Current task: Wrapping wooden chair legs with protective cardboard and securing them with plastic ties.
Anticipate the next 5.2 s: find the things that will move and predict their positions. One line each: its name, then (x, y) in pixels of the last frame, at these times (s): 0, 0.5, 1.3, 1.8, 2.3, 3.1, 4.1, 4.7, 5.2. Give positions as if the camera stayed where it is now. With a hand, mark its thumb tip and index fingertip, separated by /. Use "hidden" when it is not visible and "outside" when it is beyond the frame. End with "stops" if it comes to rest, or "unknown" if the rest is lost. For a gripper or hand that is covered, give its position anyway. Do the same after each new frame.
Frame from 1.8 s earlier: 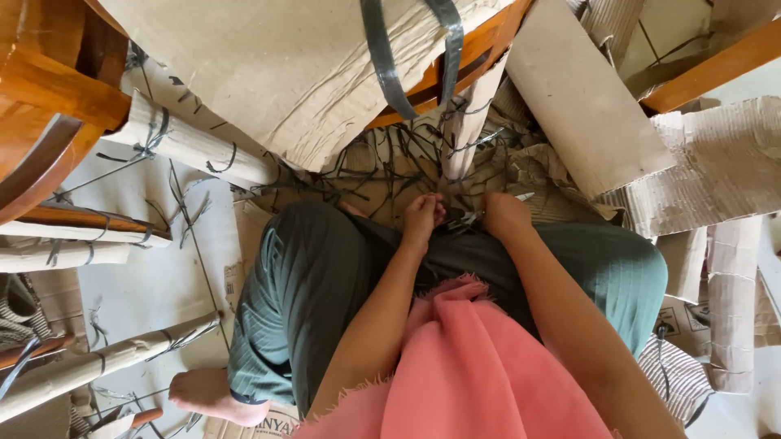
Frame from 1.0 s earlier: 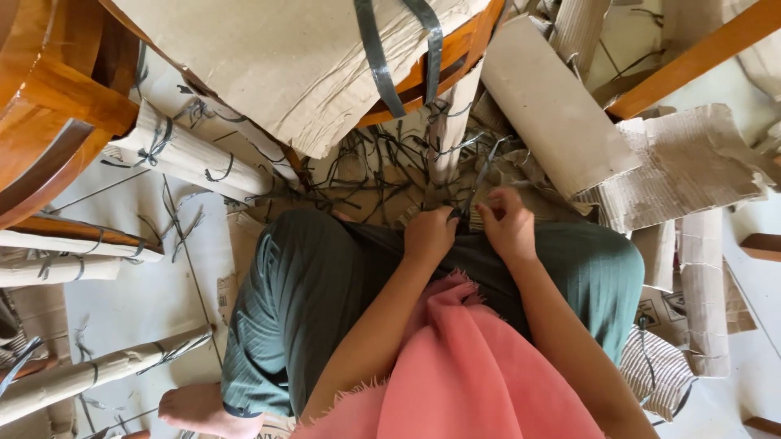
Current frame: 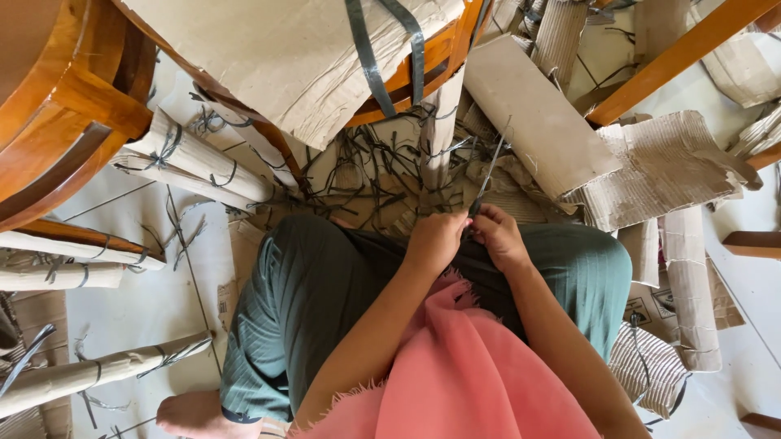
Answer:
black-handled scissors: (483, 190) (487, 191) (460, 226) (458, 217) (459, 218) (458, 212) (458, 217) (463, 218) (464, 223)
left hand: (464, 221)/(465, 213) (424, 248)/(426, 255) (432, 224)/(430, 186) (436, 227)/(433, 188) stops
right hand: (468, 219)/(466, 214) (493, 195)/(472, 205) (452, 223)/(445, 250) (450, 213)/(450, 244) (453, 217)/(453, 248) (455, 209)/(452, 243) (456, 213)/(456, 249) (458, 218)/(458, 252) (473, 221)/(459, 257)

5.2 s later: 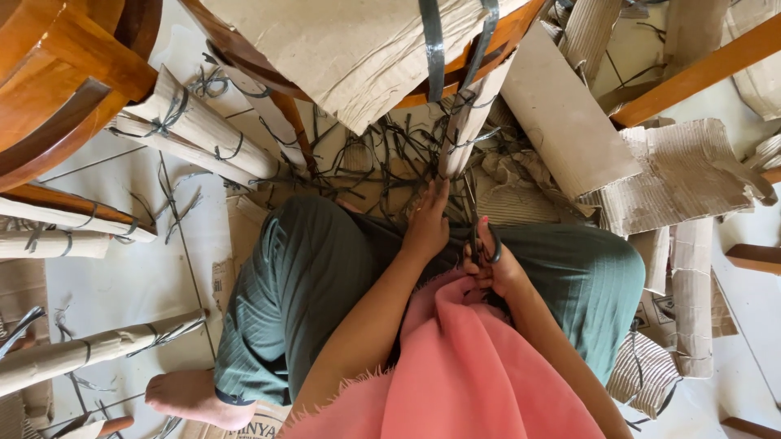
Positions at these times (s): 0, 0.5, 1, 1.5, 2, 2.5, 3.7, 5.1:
black-handled scissors: (475, 217) (473, 213) (471, 213) (474, 205) (467, 203) (471, 202) (492, 213) (489, 170)
left hand: (443, 219)/(448, 181) (443, 220)/(446, 182) (443, 221)/(446, 183) (441, 222)/(445, 184) (441, 221)/(444, 183) (442, 221)/(446, 184) (444, 218)/(454, 196) (463, 230)/(460, 231)
right hand: (485, 216)/(466, 251) (479, 210)/(467, 248) (474, 211)/(468, 250) (481, 198)/(464, 238) (453, 203)/(455, 237) (473, 193)/(465, 234) (500, 205)/(471, 237) (497, 189)/(485, 192)

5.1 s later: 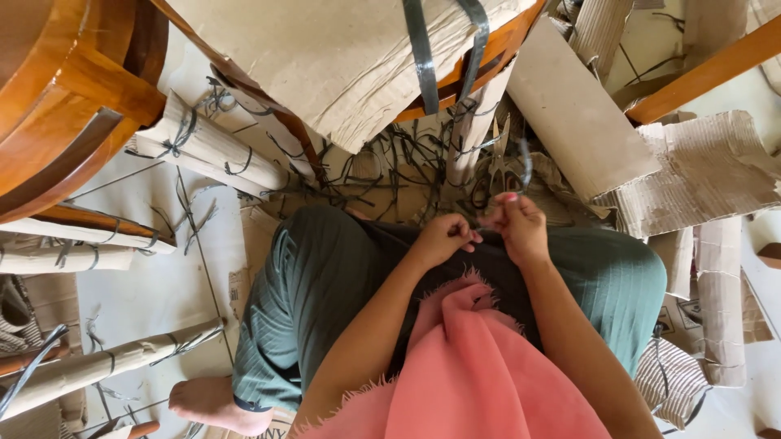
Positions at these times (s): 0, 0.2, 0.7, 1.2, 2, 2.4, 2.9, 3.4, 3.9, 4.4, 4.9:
wooden chair with cardboard-covered seat: (369, 30) (369, 30) (369, 30) outside outside outside outside outside outside outside outside
left hand: (476, 236)/(472, 238) (453, 236)/(457, 235) (403, 195)/(361, 161) (445, 151)/(380, 126) (438, 131)/(344, 84) (440, 94)/(324, 32) (417, 64)/(314, 19) (358, 106)/(270, 81) (373, 135)/(278, 105) (432, 143)/(367, 130) (408, 146)/(405, 151)
right hand: (509, 194)/(498, 198) (528, 179)/(512, 187) (449, 154)/(471, 125) (447, 149)/(472, 129) (442, 155)/(481, 128) (442, 138)/(485, 107) (427, 125)/(468, 94) (384, 145)/(423, 129) (427, 161)/(446, 140) (506, 25)/(526, 10) outside

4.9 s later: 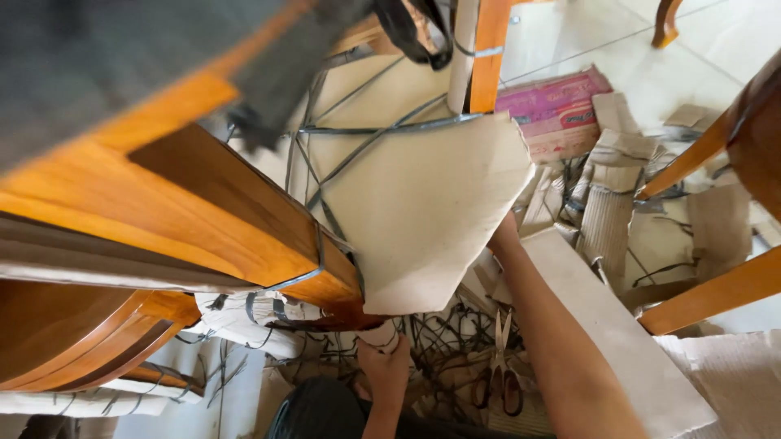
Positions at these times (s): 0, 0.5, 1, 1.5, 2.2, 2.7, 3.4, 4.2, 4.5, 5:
wooden chair with cardboard-covered seat: (384, 189) (402, 238) (393, 258) (390, 216) (363, 181) (333, 215) (192, 402) stops
small corrugated cardboard piece: hidden hidden hidden hidden hidden hidden (515, 416) (515, 416) (456, 361) (392, 375)
dark gray plastic tie: hidden hidden hidden hidden (488, 312) (499, 346) (451, 430) (468, 385) (489, 327) (443, 349)
left hand: (400, 333)/(394, 340) (394, 353)/(382, 340) (381, 340)/(374, 326) (373, 315)/(348, 283) (347, 278)/(315, 247) (355, 330)/(321, 290) outside/(444, 429) outside/(431, 438) outside (402, 378)/(397, 391)
right hand: (482, 210)/(485, 205) (509, 254)/(522, 250) (518, 288)/(538, 286) (520, 300)/(541, 280) (492, 305)/(510, 286) (512, 343)/(512, 325) outside/(463, 433) (462, 385)/(466, 380) (486, 333)/(494, 332) (428, 330)/(422, 326)

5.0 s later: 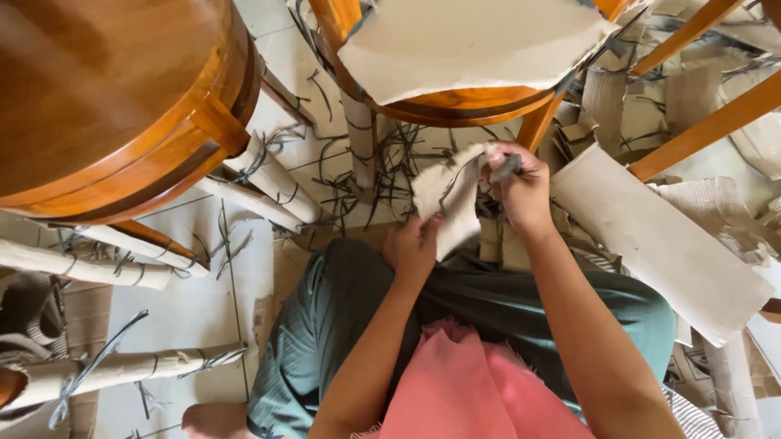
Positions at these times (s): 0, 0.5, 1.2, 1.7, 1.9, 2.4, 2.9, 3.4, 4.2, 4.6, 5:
small corrugated cardboard piece: (449, 201) (469, 191) (494, 215) (486, 228) (492, 225) (487, 241) (492, 246) (496, 254) (497, 225) (500, 231) (513, 223)
dark gray plastic tie: (505, 168) (486, 238) (559, 222) (534, 236) (538, 232) (528, 244) (530, 249) (541, 240) (560, 207) (559, 229) (569, 221)
left hand: (439, 221)/(430, 235) (439, 223)/(438, 198) (468, 209)/(442, 197) (458, 207)/(480, 193) (481, 237)/(488, 195) (477, 232)/(477, 205) (477, 232)/(486, 216) (495, 232)/(493, 227) (504, 189)/(500, 183) (506, 217)/(500, 194) (510, 202)/(508, 195)
right hand: (490, 152)/(484, 150) (455, 246)/(500, 197) (530, 212)/(556, 205) (506, 230)/(513, 207) (508, 231)/(514, 205) (496, 231)/(503, 210) (502, 231)/(499, 220) (503, 233)/(501, 230) (521, 195)/(521, 195) (504, 219)/(512, 210) (529, 211)/(524, 208)

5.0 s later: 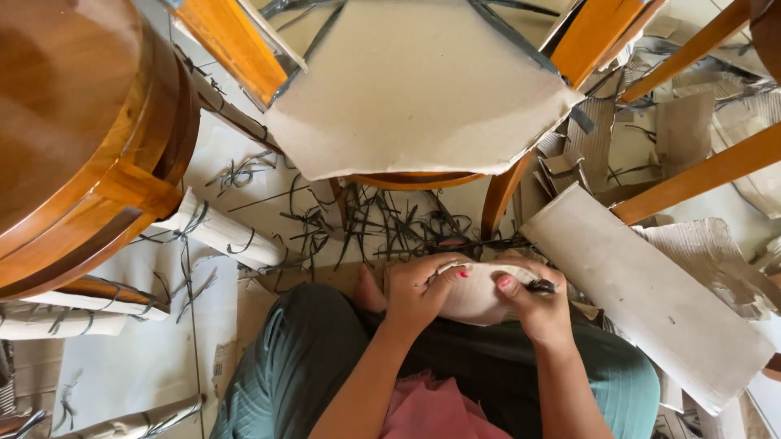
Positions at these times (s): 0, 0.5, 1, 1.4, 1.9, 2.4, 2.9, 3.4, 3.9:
wooden chair with cardboard-covered seat: (415, 73) (415, 73) (391, 92) (403, 75) (345, 76) (327, 80) stops
small corrugated cardboard piece: (476, 291) (567, 282) (513, 270) (480, 282) (444, 294) (474, 297) (454, 356) outside outside
dark gray plastic tie: (539, 287) (586, 229) hidden hidden hidden (525, 253) (580, 308) outside outside
left hand: (472, 266)/(471, 257) (477, 230)/(468, 206) (502, 205)/(503, 202) (491, 202)/(493, 199) (441, 233)/(440, 218) (429, 277)/(439, 251) (453, 339)/(442, 302) outside outside
right hand: (495, 274)/(492, 266) (661, 222)/(639, 226) (496, 226)/(499, 200) (466, 232)/(477, 211) (426, 243)/(437, 218) (483, 237)/(491, 244) (524, 276)/(522, 294) outside/(564, 398) outside

